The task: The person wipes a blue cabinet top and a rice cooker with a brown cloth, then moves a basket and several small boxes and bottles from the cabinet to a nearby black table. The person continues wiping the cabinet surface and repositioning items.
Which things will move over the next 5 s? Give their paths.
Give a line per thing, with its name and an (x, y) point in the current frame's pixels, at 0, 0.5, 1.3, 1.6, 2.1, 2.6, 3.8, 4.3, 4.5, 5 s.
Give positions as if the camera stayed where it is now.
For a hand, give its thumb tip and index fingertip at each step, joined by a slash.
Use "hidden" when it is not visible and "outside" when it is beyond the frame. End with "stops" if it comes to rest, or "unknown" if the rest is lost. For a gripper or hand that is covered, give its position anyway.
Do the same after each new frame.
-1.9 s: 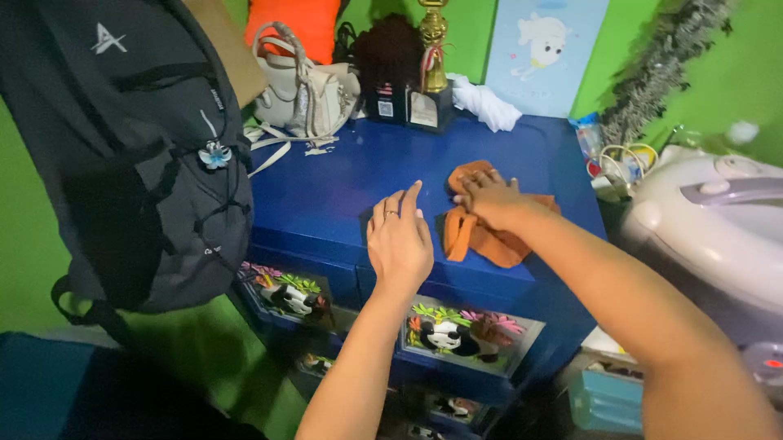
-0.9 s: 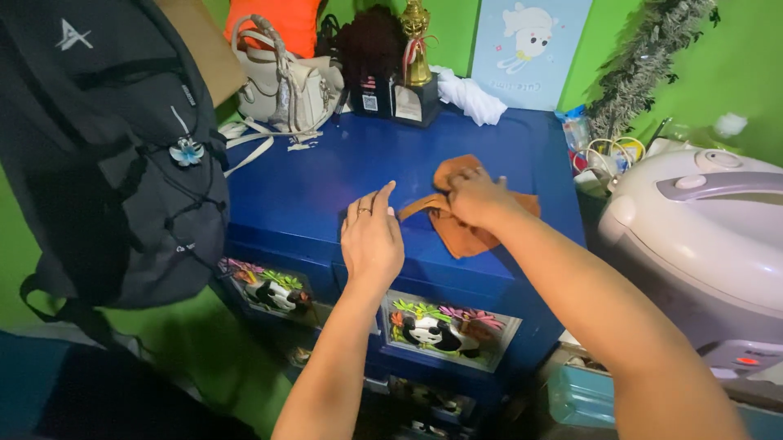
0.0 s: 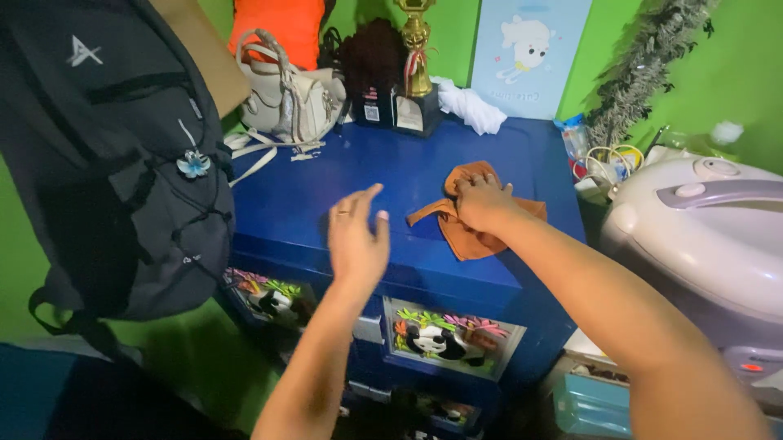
orange-brown cloth: (480, 218) (457, 211) (450, 207) (448, 206) (417, 190) (367, 167) (319, 207) (259, 164) (338, 206) (363, 220)
left hand: (381, 217)/(381, 188) (311, 204)/(304, 186) (310, 203)/(309, 186) (310, 203)/(309, 187) (305, 200)/(306, 186) (305, 200)/(300, 179) (297, 188)/(282, 169) (293, 187)/(273, 163) (291, 192)/(272, 167) (283, 203)/(266, 177)
right hand: (459, 196)/(459, 184) (436, 189)/(434, 178) (430, 187)/(425, 175) (425, 185)/(423, 174) (396, 174)/(395, 162) (341, 153)/(343, 142) (287, 202)/(267, 186) (273, 206)/(256, 184) (310, 211)/(295, 192) (337, 234)/(346, 222)

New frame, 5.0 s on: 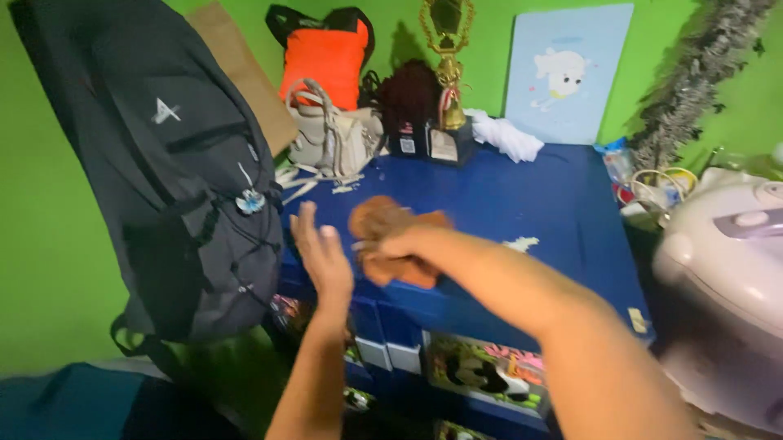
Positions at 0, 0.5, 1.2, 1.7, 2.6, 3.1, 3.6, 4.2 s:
orange-brown cloth: (399, 244) (512, 284) (463, 278) (529, 246) (524, 195) (558, 186) (501, 222) (563, 261)
left hand: (324, 230)/(309, 206) (239, 278)/(257, 238) (341, 253)/(341, 230) (452, 221)/(448, 201) (458, 206)/(452, 191) (461, 208)/(454, 196) (457, 215)/(453, 196) (406, 206)/(413, 180)
right hand: (374, 259)/(383, 247) (457, 315)/(447, 259) (425, 278)/(429, 259) (480, 232)/(497, 208) (495, 177)/(503, 164) (534, 162)/(553, 152) (476, 208)/(479, 196) (515, 248)/(523, 221)

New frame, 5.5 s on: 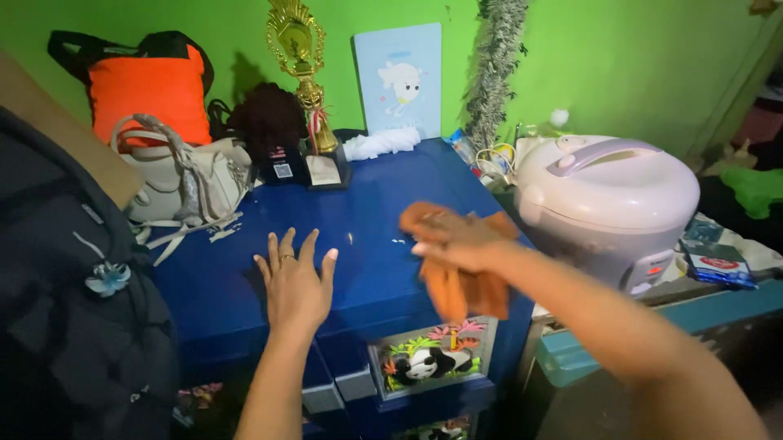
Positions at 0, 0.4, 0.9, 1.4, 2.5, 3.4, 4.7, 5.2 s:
orange-brown cloth: (460, 262) (444, 258) (491, 272) (459, 270) (451, 278) stops
left hand: (332, 254)/(314, 237) (328, 257)/(311, 239) (330, 261)/(311, 244) (394, 256)/(390, 223) (470, 265)/(462, 246) stops
right hand: (423, 256)/(414, 231) (403, 250)/(415, 223) (446, 266)/(455, 251) (426, 257)/(431, 249) (561, 240)/(559, 241) (537, 253)/(543, 260) (542, 257)/(546, 263) (551, 265)/(549, 263)

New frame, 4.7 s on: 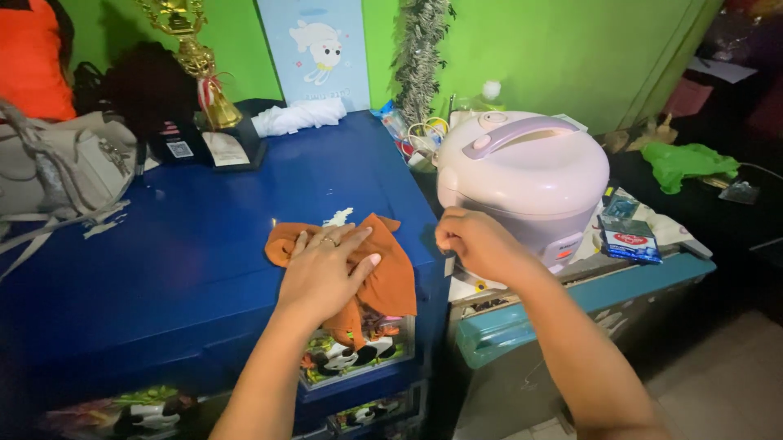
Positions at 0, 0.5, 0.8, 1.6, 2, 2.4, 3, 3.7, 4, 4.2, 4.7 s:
orange-brown cloth: (352, 269) (353, 269) (353, 271) (353, 271) (353, 272) (352, 272) (353, 272) (361, 269) (330, 257) (313, 246) (388, 164)
left hand: (371, 257)/(368, 234) (372, 257)/(366, 235) (372, 258)/(368, 235) (371, 259)/(367, 236) (371, 261)/(368, 236) (372, 261)/(367, 237) (371, 261)/(368, 236) (362, 260)/(363, 218) (353, 284)/(332, 275) (341, 272)/(318, 246) (296, 250)/(291, 197)
right hand: (445, 243)/(448, 250) (452, 252)/(450, 250) (450, 237)/(450, 246) (449, 245)/(458, 250) (448, 247)/(456, 248) (446, 241)/(453, 249) (455, 243)/(445, 253) (399, 267)/(393, 217) (374, 252)/(367, 184) (336, 261)/(315, 212) (366, 96)/(359, 98)

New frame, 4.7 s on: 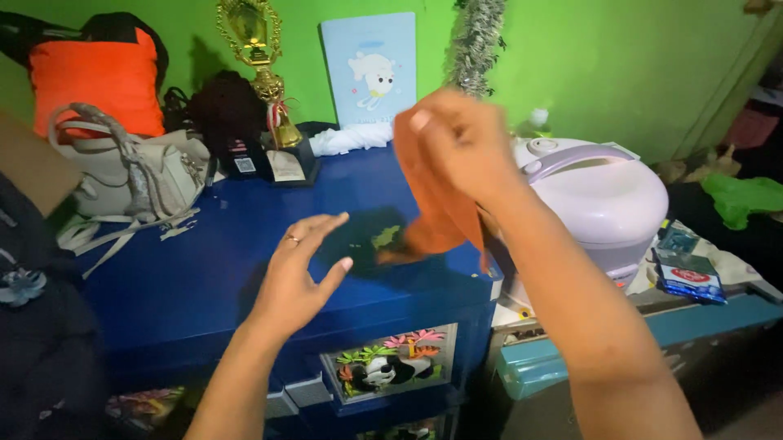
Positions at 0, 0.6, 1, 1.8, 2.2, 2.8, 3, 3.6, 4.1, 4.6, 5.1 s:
orange-brown cloth: (438, 189) (467, 263) (565, 249) (429, 299) (583, 308) (572, 265) (431, 262) (369, 217) (373, 173) (375, 162) (394, 147)
left hand: (345, 266)/(345, 217) (336, 262)/(334, 237) (328, 254)/(320, 221) (316, 256)/(309, 235) (408, 272)/(420, 263) (476, 285)/(470, 288) (401, 282)/(403, 271) (256, 302)/(257, 301) (289, 205)/(293, 202) (293, 173)/(290, 172) (311, 161)/(310, 158)
right hand: (422, 127)/(415, 128) (429, 263)/(417, 248) (567, 209)/(560, 193) (412, 293)/(429, 280) (588, 285)/(598, 293) (577, 240)/(573, 228) (440, 258)/(440, 239) (322, 232)/(304, 202) (346, 186)/(351, 168) (364, 173)/(360, 161) (351, 155)/(372, 135)

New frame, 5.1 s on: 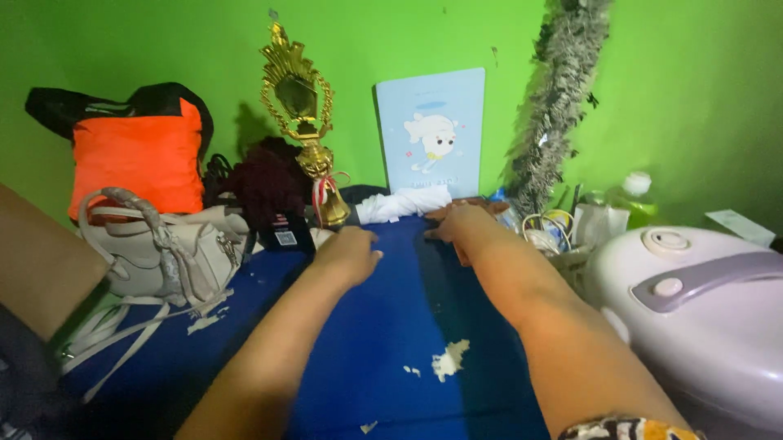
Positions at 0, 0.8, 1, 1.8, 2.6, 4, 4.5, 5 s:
orange-brown cloth: (467, 222) (473, 219) (474, 225) (448, 227) (449, 280) (488, 272) stops
white folded umbrella: (404, 203) (414, 201) (420, 199) (345, 132) (295, 213) (226, 232) (232, 233) (241, 232)
gold trophy: (316, 159) (316, 159) (316, 159) (316, 159) (316, 159) (319, 150) (331, 119) (325, 121)
left hand: (374, 251)/(371, 243) (399, 192)/(400, 196) (403, 191)/(403, 195) (378, 163)/(339, 139) (324, 229)/(283, 199) (253, 235)/(221, 219) (256, 237)/(222, 224) (262, 239)/(229, 224)
right hand: (416, 233)/(439, 206) (435, 228)/(443, 210) (432, 244)/(444, 216) (398, 236)/(401, 216) (416, 257)/(425, 251) (319, 241)/(352, 201) (338, 197)/(349, 175) (351, 208)/(355, 172)

